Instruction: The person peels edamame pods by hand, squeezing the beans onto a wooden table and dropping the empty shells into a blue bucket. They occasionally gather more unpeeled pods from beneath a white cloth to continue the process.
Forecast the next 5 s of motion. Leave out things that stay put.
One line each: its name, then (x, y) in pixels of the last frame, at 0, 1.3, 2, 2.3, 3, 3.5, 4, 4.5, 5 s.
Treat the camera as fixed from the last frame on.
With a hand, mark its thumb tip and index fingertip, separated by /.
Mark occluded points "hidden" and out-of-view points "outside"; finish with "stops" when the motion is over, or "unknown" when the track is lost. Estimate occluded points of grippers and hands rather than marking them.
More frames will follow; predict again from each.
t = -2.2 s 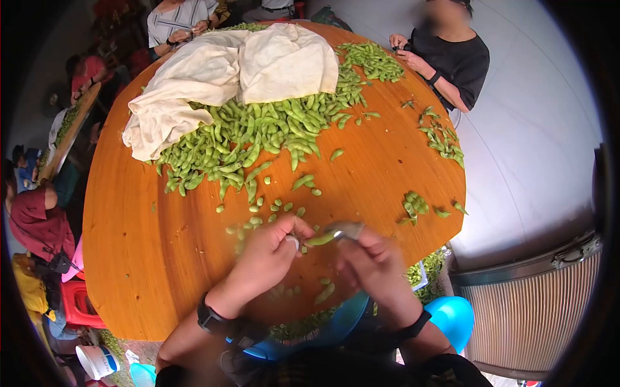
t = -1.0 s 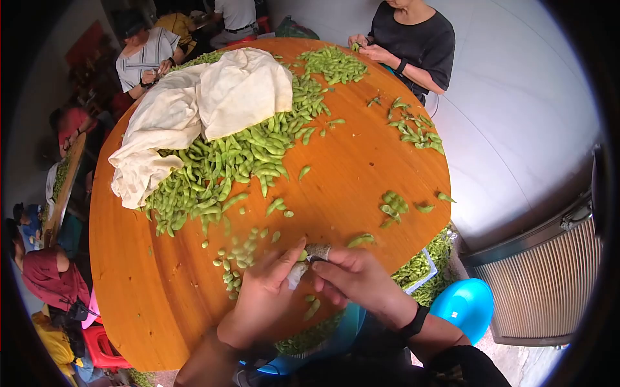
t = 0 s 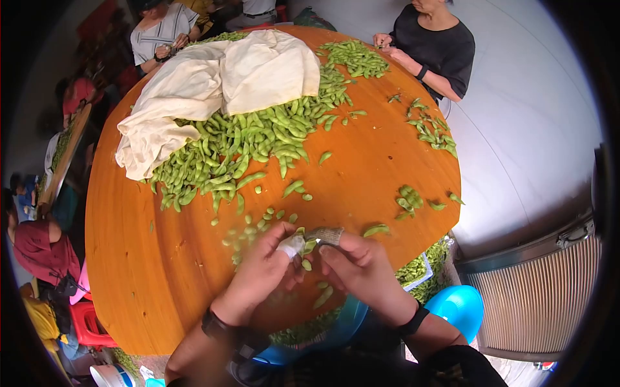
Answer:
green edamame pod: (307, 247) (318, 250) (374, 217) (389, 189) stops
small metal peeling blade: (319, 241) (329, 245) (387, 212) (420, 205) (402, 215) (339, 243) (331, 246) stops
left hand: (293, 244)/(303, 235) (290, 247)/(312, 240) (301, 269)/(314, 243) (235, 212)/(228, 212) (292, 192)/(290, 183) (305, 257)/(329, 226) (307, 259)/(324, 228) (304, 252)/(319, 231) (309, 249)/(318, 230)
right hand: (322, 253)/(313, 253) (337, 255)/(323, 249) (384, 227)/(379, 219) (421, 216)/(418, 210) (405, 226)/(398, 214) (343, 252)/(335, 261) (332, 252)/(328, 263) (332, 247)/(324, 253) (332, 251)/(325, 264)

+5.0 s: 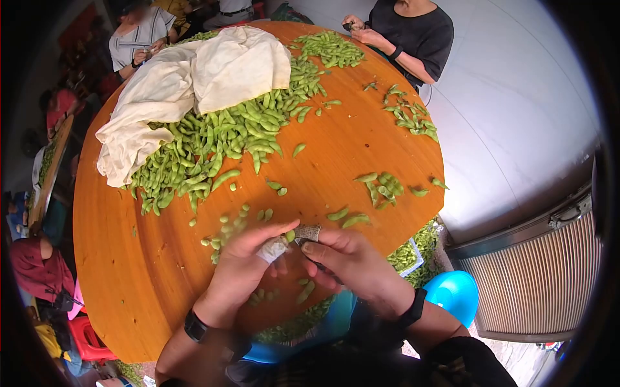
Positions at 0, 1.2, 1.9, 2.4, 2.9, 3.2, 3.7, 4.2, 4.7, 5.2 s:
green edamame pod: (290, 235) (291, 237) (288, 241) (294, 243) (325, 215) (353, 187) stops
long green edamame pod: (226, 178) (226, 178) (226, 178) (226, 178) (226, 178) (226, 169) (301, 225) (295, 236) (287, 236) (281, 245)
small metal peeling blade: (303, 240) (302, 232) (292, 248) (302, 243) (340, 216) (380, 195) (316, 227) (310, 235) (300, 233) (292, 239)
left hand: (284, 244)/(293, 223) (278, 239)/(279, 230) (280, 238)/(282, 230) (287, 255)/(287, 238) (268, 258)/(278, 241) (220, 183)/(223, 171) (289, 248)/(301, 219) (288, 250)/(298, 223) (288, 247)/(293, 223) (269, 254)/(282, 238)
right hand: (307, 245)/(301, 258) (306, 244)/(306, 246) (295, 262)/(304, 263) (304, 249)/(301, 259) (340, 222)/(330, 225) (383, 205)/(373, 206) (320, 235)/(313, 247) (310, 239)/(299, 244) (301, 239)/(293, 248) (295, 245)/(290, 256)

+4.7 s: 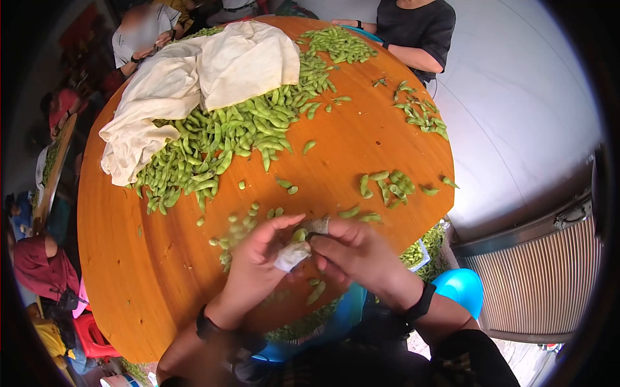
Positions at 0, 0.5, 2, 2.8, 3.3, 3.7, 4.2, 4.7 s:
long green edamame pod: (299, 236) (293, 246) (352, 210) stops
short green edamame pod: (284, 183) (284, 183) (290, 198) (307, 241) (309, 242) (311, 247) (312, 248) (380, 184)
small metal peeling blade: (313, 234) (305, 240) (375, 207) (319, 243) (322, 240) (322, 247) (322, 245) (393, 199)
left hand: (300, 248)/(306, 223) (280, 254)/(294, 239) (289, 207)/(288, 203) (301, 249)/(303, 234) (309, 254)/(305, 235) (297, 261)/(306, 238) (307, 251)/(306, 238) (297, 202)/(292, 194)
right hand: (314, 240)/(306, 249) (308, 246)/(302, 258) (379, 217)/(365, 207) (323, 251)/(310, 254) (324, 248)/(311, 247) (325, 258)/(315, 256) (322, 254)/(310, 250) (397, 211)/(394, 203)

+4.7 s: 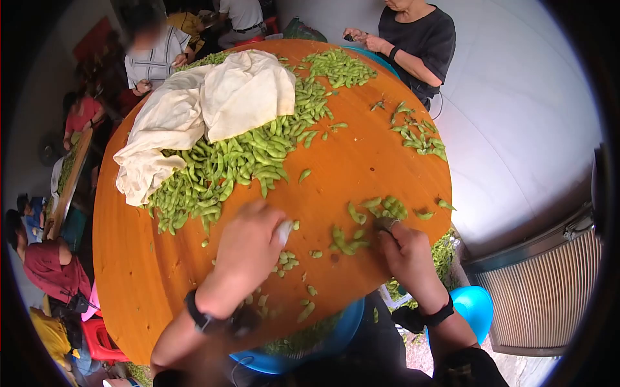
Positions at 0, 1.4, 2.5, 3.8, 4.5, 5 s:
green edamame pod: hidden (293, 276) (298, 277) (355, 215) hidden hidden
small metal peeling blade: (382, 225) (305, 276) (306, 276) hidden hidden hidden
pile of empty edamame shells: (388, 209) (388, 209) (388, 209) (379, 212) stops
pile of shelled edamame beans: (276, 269) (276, 269) (276, 269) (276, 269) (249, 279) (269, 278)
left hand: (285, 230)/(281, 223) (282, 276)/(292, 265) (289, 278)/(288, 270) (268, 268)/(282, 256) (204, 270)/(209, 254) (267, 232)/(265, 205)
right hand: (385, 237)/(383, 230) (307, 278)/(299, 285) (308, 284)/(300, 282) (352, 242)/(362, 230) (361, 235)/(367, 229) (382, 228)/(380, 218)

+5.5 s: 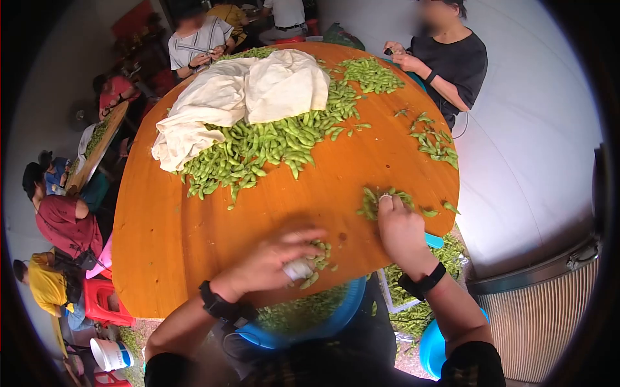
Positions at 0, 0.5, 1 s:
pile of shelled edamame beans: (310, 261) (301, 263) (318, 296)
left hand: (315, 275)/(327, 261) (272, 254)/(273, 231) (334, 294)/(344, 281)

